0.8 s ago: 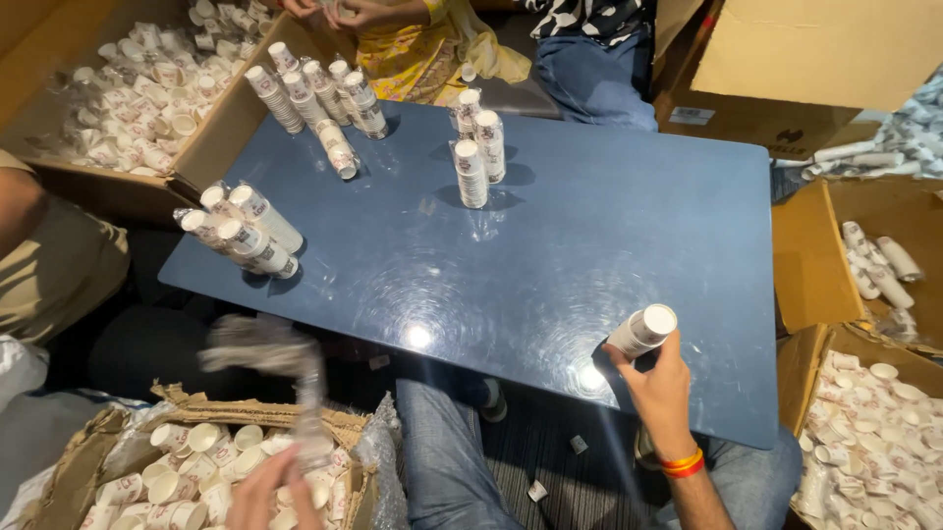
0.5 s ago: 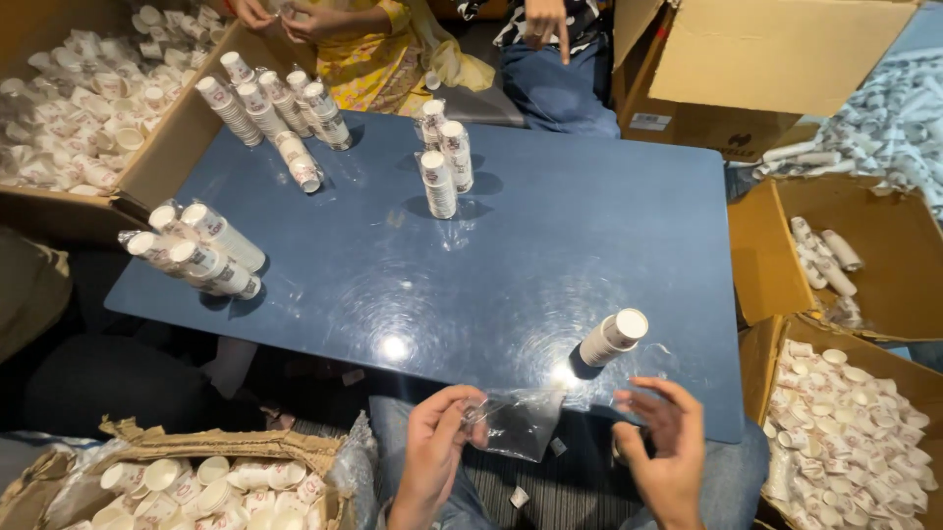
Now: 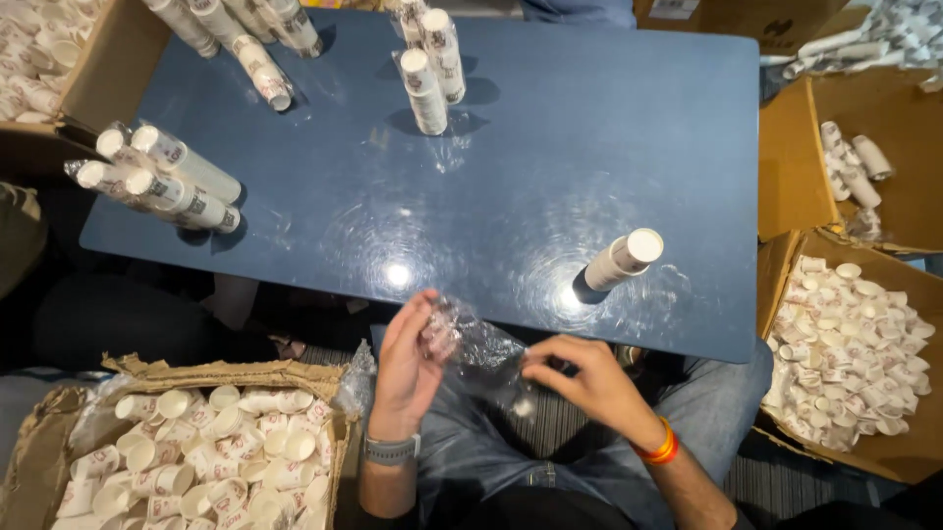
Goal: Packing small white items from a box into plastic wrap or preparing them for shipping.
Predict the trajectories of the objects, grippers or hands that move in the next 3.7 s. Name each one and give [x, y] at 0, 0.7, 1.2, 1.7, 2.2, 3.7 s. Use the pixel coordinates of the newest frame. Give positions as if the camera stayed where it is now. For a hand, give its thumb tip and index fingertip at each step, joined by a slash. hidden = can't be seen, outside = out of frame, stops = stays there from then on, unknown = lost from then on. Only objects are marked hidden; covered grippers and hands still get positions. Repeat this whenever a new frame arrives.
clear plastic sleeve: [479, 350] [526, 308] [511, 372] [552, 373] [564, 273] [596, 241]
stack of white paper cups: [622, 261] [622, 261] [622, 261] [622, 261] [622, 261] [594, 274]
left hand: [422, 302]/[434, 294] [560, 377]/[548, 355] [559, 384]/[559, 372] [563, 328]/[597, 321] [594, 225]/[601, 216] [567, 258]/[565, 261]
right hand: [525, 387]/[518, 367] [581, 323]/[570, 334] [599, 354]/[574, 353] [639, 336]/[640, 315] [669, 245]/[666, 239] [614, 273]/[611, 260]

